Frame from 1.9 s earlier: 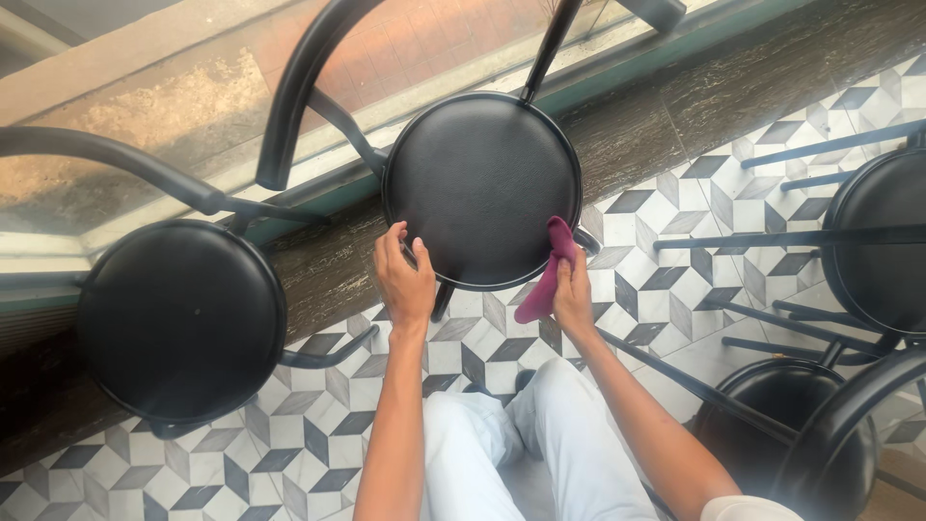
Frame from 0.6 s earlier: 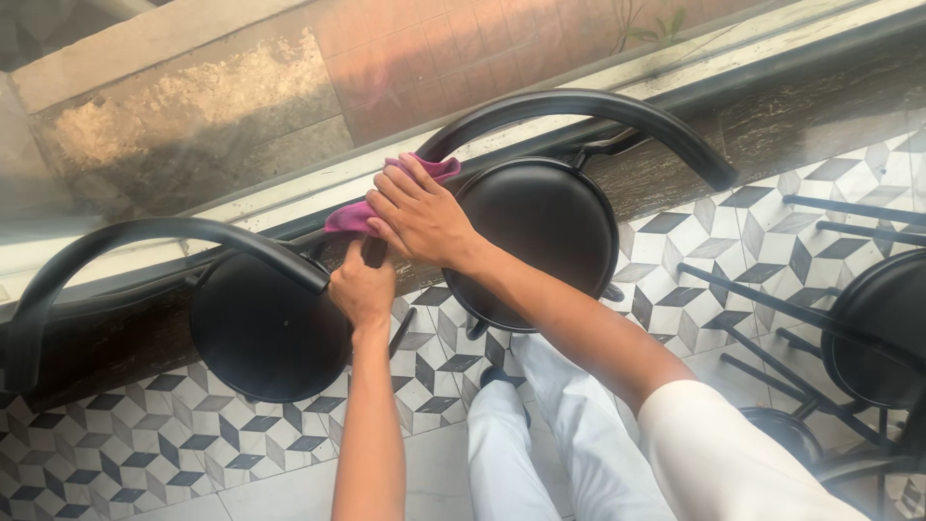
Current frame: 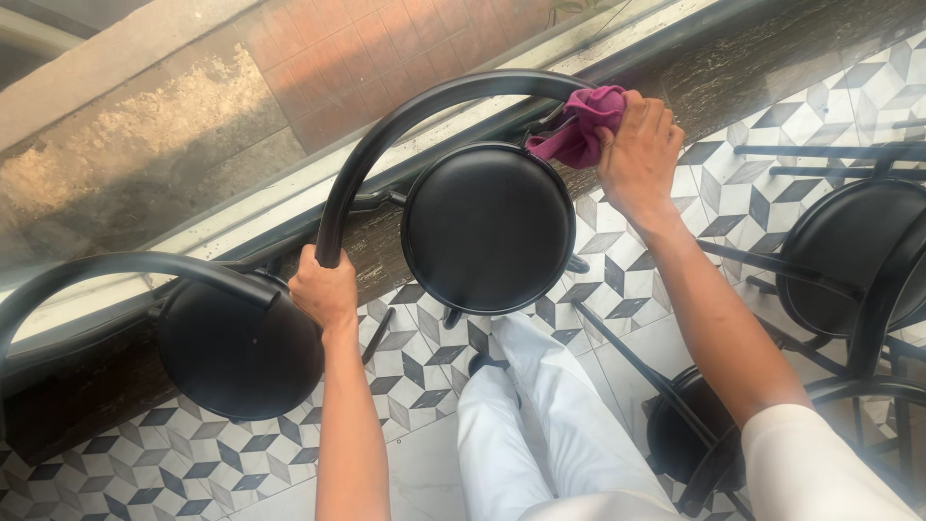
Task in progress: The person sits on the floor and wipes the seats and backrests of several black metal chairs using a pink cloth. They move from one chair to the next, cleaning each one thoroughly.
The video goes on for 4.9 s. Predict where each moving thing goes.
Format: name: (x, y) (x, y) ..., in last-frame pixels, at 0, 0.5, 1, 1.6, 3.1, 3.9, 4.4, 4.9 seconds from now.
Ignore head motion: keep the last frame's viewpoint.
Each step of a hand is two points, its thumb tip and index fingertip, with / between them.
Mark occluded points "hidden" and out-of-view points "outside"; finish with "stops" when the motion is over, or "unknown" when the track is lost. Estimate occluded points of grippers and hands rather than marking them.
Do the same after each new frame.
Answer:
pink cloth: (579, 124) (639, 245) (722, 428) (781, 493) (775, 350) (702, 342) (714, 417) (679, 439)
tall black metal chair with round seat: (859, 258) (859, 258) (859, 258) (859, 258) (899, 254) (732, 161) (715, 179) (753, 223)
low black metal chair with round seat: (700, 427) (700, 427) (700, 427) (700, 427) (700, 427) (700, 427) (715, 434) (718, 457)
left hand: (336, 245)/(327, 256) (391, 267)/(335, 248) (654, 455)/(641, 426) (717, 418)/(699, 381) (789, 285)/(762, 247) (609, 144)/(591, 112) (577, 188)/(556, 150) (655, 305)/(659, 284)
right hand: (602, 131)/(628, 91) (666, 241)/(679, 219) (766, 441)/(768, 420) (834, 461)/(795, 453) (793, 310)/(804, 285) (708, 310)/(716, 285) (740, 392)/(808, 390) (706, 412)/(742, 415)

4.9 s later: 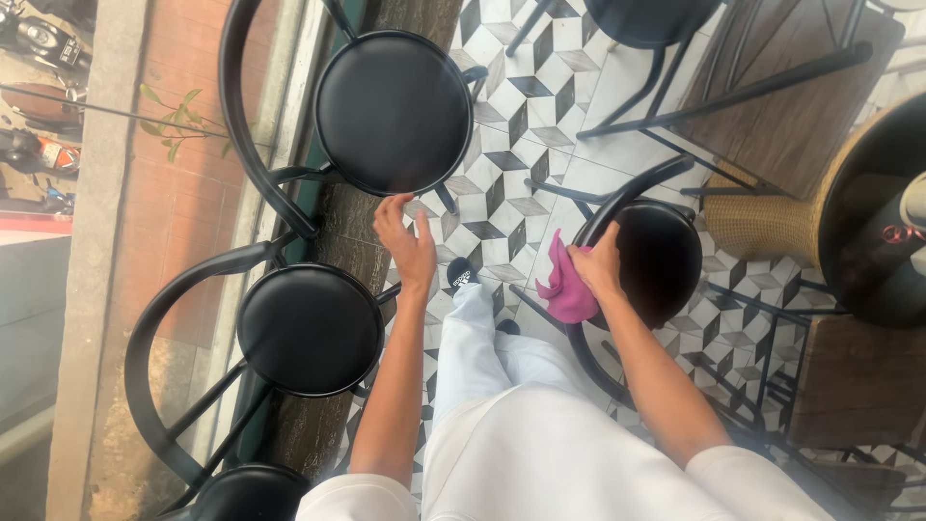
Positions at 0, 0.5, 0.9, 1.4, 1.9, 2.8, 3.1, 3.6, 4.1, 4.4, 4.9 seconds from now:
pink cloth: (566, 287) (592, 381) (750, 369) (850, 316) (745, 305) (468, 89) (471, 64) (448, 72) (449, 78) (448, 60) (351, 2)
tall black metal chair with round seat: (392, 113) (392, 113) (392, 113) (392, 113) (392, 113) (331, 4) (304, 25) (342, 64) (348, 66) (365, 80) (267, 29)
low black metal chair with round seat: (641, 262) (688, 261) (721, 221) (767, 185) (439, 82) (439, 82) (439, 82) (439, 82) (439, 82) (439, 82) (539, 303)
left hand: (423, 215)/(410, 198) (577, 262)/(562, 212) (619, 324)/(591, 294) (674, 350)/(659, 313) (493, 204)/(482, 194) (255, 103)/(214, 96) (216, 123)/(172, 116) (231, 150)/(185, 140) (220, 144)/(180, 138) (229, 133)/(184, 126) (553, 269)/(550, 264)
right hand: (569, 250)/(603, 226) (593, 361)/(587, 312) (704, 358)/(675, 331) (788, 308)/(775, 287) (728, 268)/(725, 248) (464, 39)/(459, 47) (450, 29)/(452, 24) (422, 47)/(428, 17) (424, 48)/(431, 32) (422, 33)/(429, 14) outside

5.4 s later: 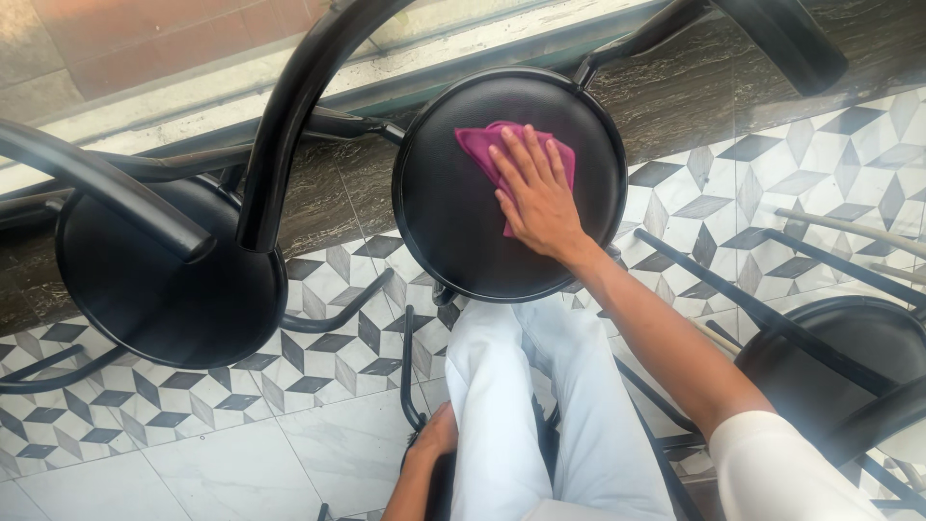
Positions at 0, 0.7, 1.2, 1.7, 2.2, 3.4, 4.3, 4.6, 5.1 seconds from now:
pink cloth: (514, 162) (582, 134) (587, 107) (593, 109) (539, 151) (525, 98) (527, 129) (520, 136) (510, 125)
low black metal chair with round seat: (470, 470) (515, 423) stops
left hand: (466, 421)/(469, 407) (468, 171)/(443, 127) (475, 160)/(445, 116) (471, 157)/(445, 112) (473, 151)/(445, 113) (459, 150)/(424, 118) (455, 154)/(417, 117) (447, 157)/(407, 120) (425, 168)/(390, 129)
right hand: (501, 191)/(499, 141) (566, 160)/(591, 103) (573, 125)/(599, 72) (576, 127)/(608, 78) (542, 182)/(525, 137) (519, 138)/(526, 77) (493, 167)/(489, 110) (488, 170)/(480, 114) (476, 159)/(479, 100)

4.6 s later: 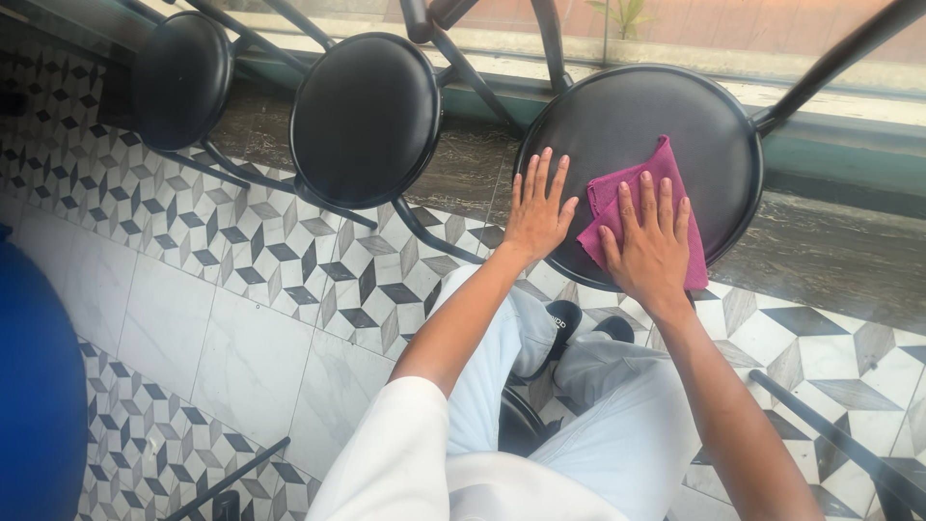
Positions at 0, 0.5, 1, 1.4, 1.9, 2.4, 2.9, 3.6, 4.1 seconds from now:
pink cloth: (644, 217) (642, 204) (604, 213) (638, 135) (666, 147) (629, 142) (686, 172) (687, 162) (586, 221)
left hand: (572, 202)/(561, 156) (550, 199)/(544, 155) (544, 194)/(535, 150) (547, 191)/(540, 144) (546, 187)/(538, 140) (536, 181)/(536, 138) stops
right hand: (601, 228)/(623, 182) (597, 214)/(628, 172) (570, 227)/(605, 181) (607, 129)/(656, 91) (653, 133)/(711, 107) (605, 147)/(642, 106) (696, 155)/(703, 171) (697, 150)/(710, 155) (555, 242)/(581, 202)

